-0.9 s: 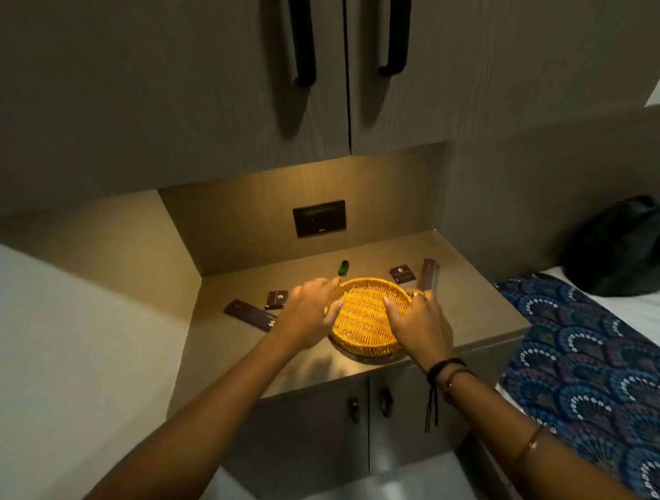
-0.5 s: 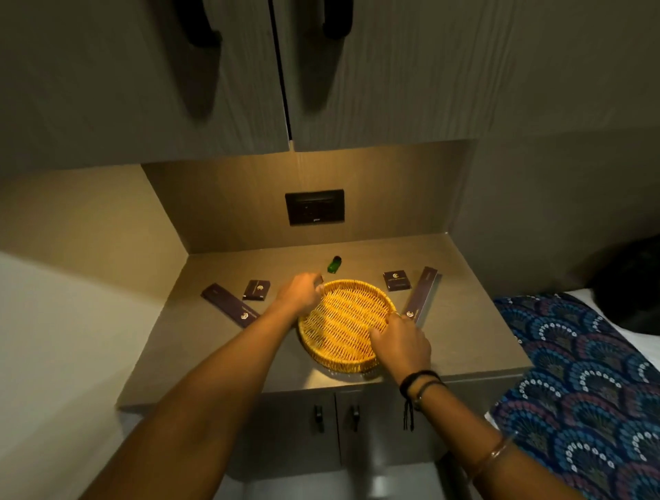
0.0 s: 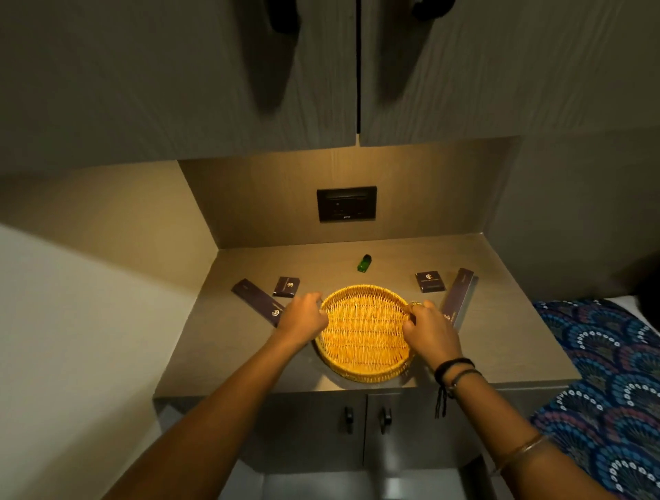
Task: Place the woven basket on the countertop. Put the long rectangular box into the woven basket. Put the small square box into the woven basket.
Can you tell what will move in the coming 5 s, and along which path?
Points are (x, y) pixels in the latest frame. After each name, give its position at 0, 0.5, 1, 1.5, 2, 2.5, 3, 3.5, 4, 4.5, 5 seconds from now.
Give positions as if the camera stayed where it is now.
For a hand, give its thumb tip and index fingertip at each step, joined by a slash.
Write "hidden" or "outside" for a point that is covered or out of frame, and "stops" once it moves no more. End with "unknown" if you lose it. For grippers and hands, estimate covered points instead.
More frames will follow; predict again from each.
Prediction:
long brown rectangular box: (260, 302) (260, 302) (260, 302) (268, 303) (284, 265) (347, 306) (337, 319) stops
long brown rectangular box: (456, 297) (456, 297) (456, 297) (455, 302) (438, 255) (381, 303) (391, 314) stops
small square brown box: (287, 287) (287, 287) (287, 287) (287, 287) (287, 287) (287, 287) (287, 287) (287, 287) (289, 285) (291, 282) (340, 269)
small square brown box: (430, 281) (430, 281) (430, 281) (430, 281) (430, 281) (430, 281) (430, 281) (430, 281) (430, 281) (426, 278) (401, 255)
left hand: (318, 310)/(321, 312) (318, 305)/(313, 306) (283, 281)/(275, 293) (278, 294)/(268, 298) (303, 257)/(285, 261) (365, 304)/(340, 299) (345, 316)/(334, 298) (346, 319)/(335, 304) (302, 276)/(295, 274) (300, 289)/(287, 283) (349, 281)/(336, 248)
right hand: (408, 315)/(406, 320) (406, 311)/(405, 307) (429, 281)/(435, 290) (444, 286)/(458, 299) (424, 247)/(434, 256) (368, 293)/(385, 295) (380, 296)/(392, 300) (380, 302)/(395, 307) (418, 284)/(423, 281) (415, 289)/(436, 281) (385, 266)/(407, 267)

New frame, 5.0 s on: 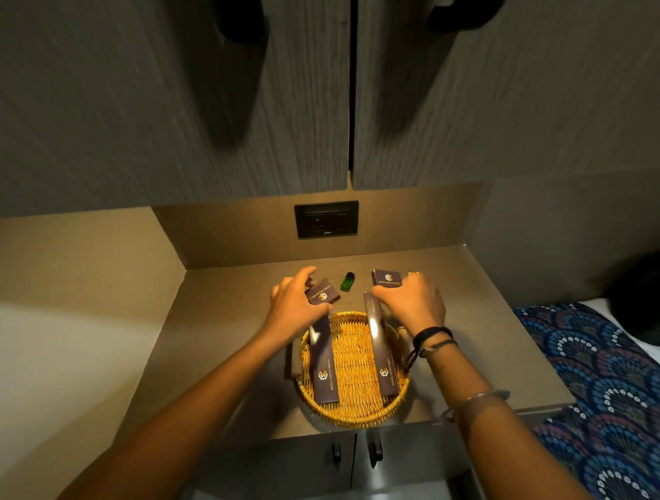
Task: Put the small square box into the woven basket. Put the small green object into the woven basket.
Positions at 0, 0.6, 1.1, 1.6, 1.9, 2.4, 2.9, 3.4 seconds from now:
small square brown box: (322, 294) (355, 342) (354, 344) stops
small square brown box: (388, 279) (351, 371) (353, 374) stops
small green bottle: (348, 281) (348, 281) (348, 281) (348, 281) (348, 281) (347, 299) (346, 318) (345, 315)
left hand: (333, 308)/(317, 271) (361, 356)/(357, 315) (360, 339)/(361, 329) (339, 318)/(358, 307) (288, 287)/(297, 279) (286, 296)/(287, 276) (305, 308)/(300, 281) (305, 310)/(300, 284)
right hand: (371, 292)/(394, 292) (343, 378)/(362, 372) (336, 385)/(364, 374) (367, 296)/(374, 303) (346, 270)/(353, 267) (337, 281)/(345, 280) (339, 311)/(343, 309) (337, 319)/(347, 310)

